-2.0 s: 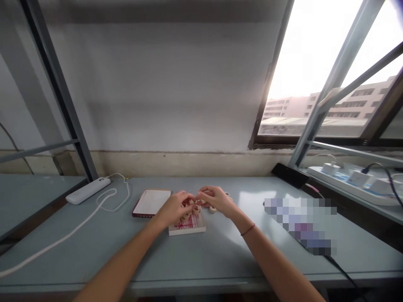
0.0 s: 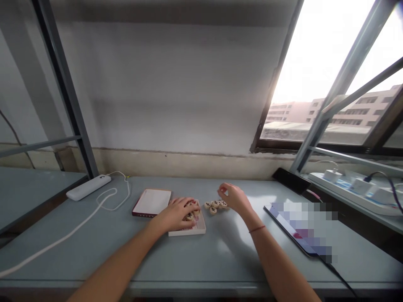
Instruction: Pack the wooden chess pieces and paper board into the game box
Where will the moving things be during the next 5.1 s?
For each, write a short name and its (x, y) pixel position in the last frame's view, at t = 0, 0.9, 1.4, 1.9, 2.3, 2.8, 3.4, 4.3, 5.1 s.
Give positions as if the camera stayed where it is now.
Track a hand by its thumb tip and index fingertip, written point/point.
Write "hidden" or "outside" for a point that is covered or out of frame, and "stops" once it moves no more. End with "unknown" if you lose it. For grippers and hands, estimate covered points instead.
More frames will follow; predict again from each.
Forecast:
round wooden chess piece: (222, 192) (195, 200) (193, 216) (191, 216) (189, 216) (189, 216) (189, 216) hidden hidden
round wooden chess piece: (213, 211) (213, 211) (213, 211) (213, 211) (213, 211) (213, 211) (209, 207) (192, 203) (178, 221)
left hand: (192, 223)/(200, 210) (198, 207)/(200, 195) (198, 224)/(198, 222) (194, 224)/(194, 210) (189, 227)/(194, 210) (184, 225)/(193, 202) (187, 226)/(194, 202) (192, 205)/(194, 202) (182, 225)/(188, 232)
right hand: (218, 191)/(219, 193) (197, 201)/(196, 197) (208, 191)/(207, 190) (203, 216)/(202, 214) (200, 221)/(198, 218) (220, 195)/(218, 193) (208, 208)/(204, 206) (195, 207)/(189, 200) (196, 207)/(193, 208)

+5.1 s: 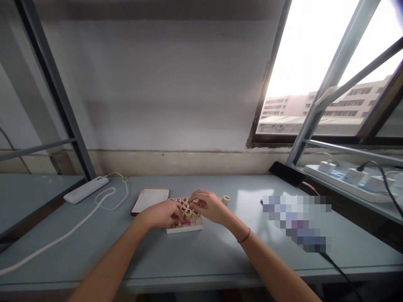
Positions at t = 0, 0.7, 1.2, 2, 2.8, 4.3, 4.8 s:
round wooden chess piece: hidden (213, 202) (213, 202) (213, 201) (188, 204) (180, 223) hidden
left hand: (179, 223)/(186, 228) (180, 202)/(181, 206) (181, 203)/(182, 207) (182, 205)/(183, 207) (190, 209)/(191, 204) (182, 238)/(185, 216) (187, 233)/(185, 225)
right hand: (193, 204)/(190, 205) (180, 225)/(182, 231) (182, 232)/(177, 229) (216, 204)/(209, 200) (193, 204)/(194, 204) (187, 217)/(187, 220) (219, 204)/(216, 198)

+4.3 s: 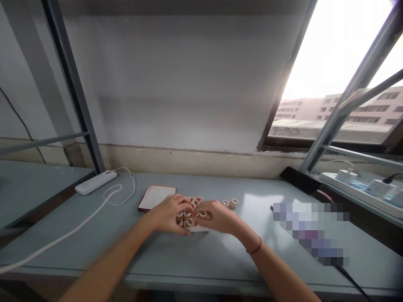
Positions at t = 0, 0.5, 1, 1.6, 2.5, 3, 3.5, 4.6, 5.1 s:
round wooden chess piece: (226, 203) (226, 201) (229, 193) (235, 198) (241, 204) stops
left hand: (189, 237)/(192, 215) (194, 233)/(192, 224) (196, 235)/(195, 225) (194, 234)/(194, 226) (194, 233)/(194, 225) (194, 235)/(194, 221) (195, 234)/(199, 217) (194, 234)/(199, 224) (194, 234)/(199, 224)
right hand: (196, 217)/(195, 219) (226, 206)/(223, 199) (228, 193)/(225, 190) (239, 202)/(233, 196) (243, 209)/(239, 204) (217, 216)/(209, 209) (202, 219)/(203, 217) (287, 224)/(306, 230) (236, 220)/(240, 209)

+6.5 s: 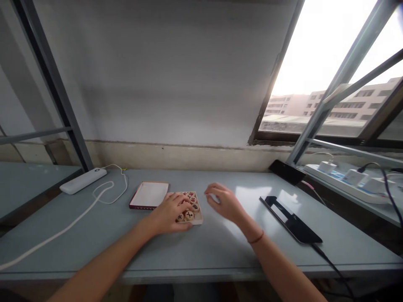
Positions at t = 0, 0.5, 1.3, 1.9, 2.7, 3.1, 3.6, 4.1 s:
red and yellow game box lid: (149, 195) (149, 195) (149, 195) (149, 195) (149, 195) (149, 195) (142, 189) (179, 179)
round wooden chess piece: (227, 199) (223, 198) (213, 180) (196, 203) (195, 212) (195, 212) (195, 212) hidden
round wooden chess piece: (220, 198) (218, 198) (190, 210) (187, 214) (187, 213) (187, 213) (187, 213) hidden
left hand: (190, 226)/(192, 213) (192, 225)/(193, 217) (197, 211)/(197, 212) (195, 221)/(196, 215) (187, 226)/(185, 210) (180, 192)/(175, 193) (159, 186)/(156, 193) (168, 172)/(173, 176)
right hand: (209, 198)/(203, 197) (220, 198)/(216, 197) (210, 182)/(206, 175) (199, 205)/(200, 204) (194, 217)/(194, 218) (194, 205)/(196, 210) (197, 194)/(199, 202) (197, 189)/(200, 175)

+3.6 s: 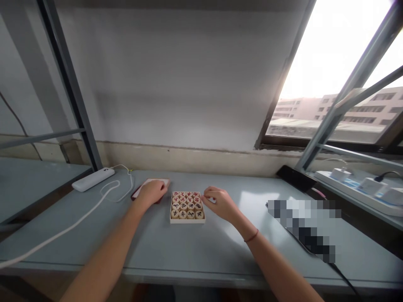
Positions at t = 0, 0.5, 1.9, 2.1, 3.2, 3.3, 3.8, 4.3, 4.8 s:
red and yellow game box lid: (150, 189) (185, 181) (190, 204) (190, 204) (190, 202) (190, 202) (190, 202) (192, 202) (188, 195)
left hand: (165, 187)/(161, 193) (174, 173)/(178, 177) (176, 195)/(175, 196) (174, 190)/(173, 198) (173, 187)/(169, 191) (173, 187)/(169, 192) (172, 189)/(170, 192) (181, 191)/(181, 191) (194, 200)/(188, 183)
right hand: (202, 197)/(204, 204) (202, 191)/(205, 177) (201, 207)/(198, 196) (205, 200)/(203, 192) (206, 187)/(207, 191) (207, 188)/(207, 192) (207, 190)/(208, 194) (200, 190)/(201, 194) (204, 176)/(200, 175)

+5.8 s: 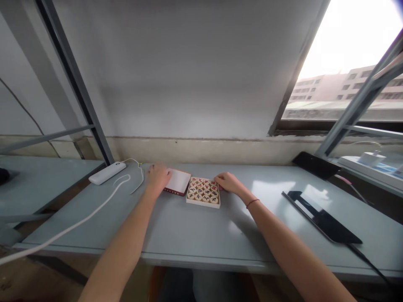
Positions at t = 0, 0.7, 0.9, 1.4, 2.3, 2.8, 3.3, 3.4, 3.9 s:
red and yellow game box lid: (176, 182) (164, 188) stops
round wooden chess piece: hidden hidden hidden hidden hidden (186, 180) (199, 174) (207, 170) (218, 175)
left hand: (168, 170)/(164, 165) (187, 185)/(187, 181) (187, 185)/(186, 180) (184, 186)/(183, 186) (187, 179)/(187, 177) (187, 179)/(186, 178) (200, 175)/(198, 172) (197, 177)/(196, 175) (188, 179)/(184, 183)
right hand: (217, 180)/(217, 187) (218, 189)/(215, 188) (216, 189)/(212, 186) (212, 183)/(209, 184) (208, 183)/(206, 178) (210, 181)/(207, 178) (201, 179)/(197, 172) (210, 175)/(207, 169) (216, 176)/(214, 176)

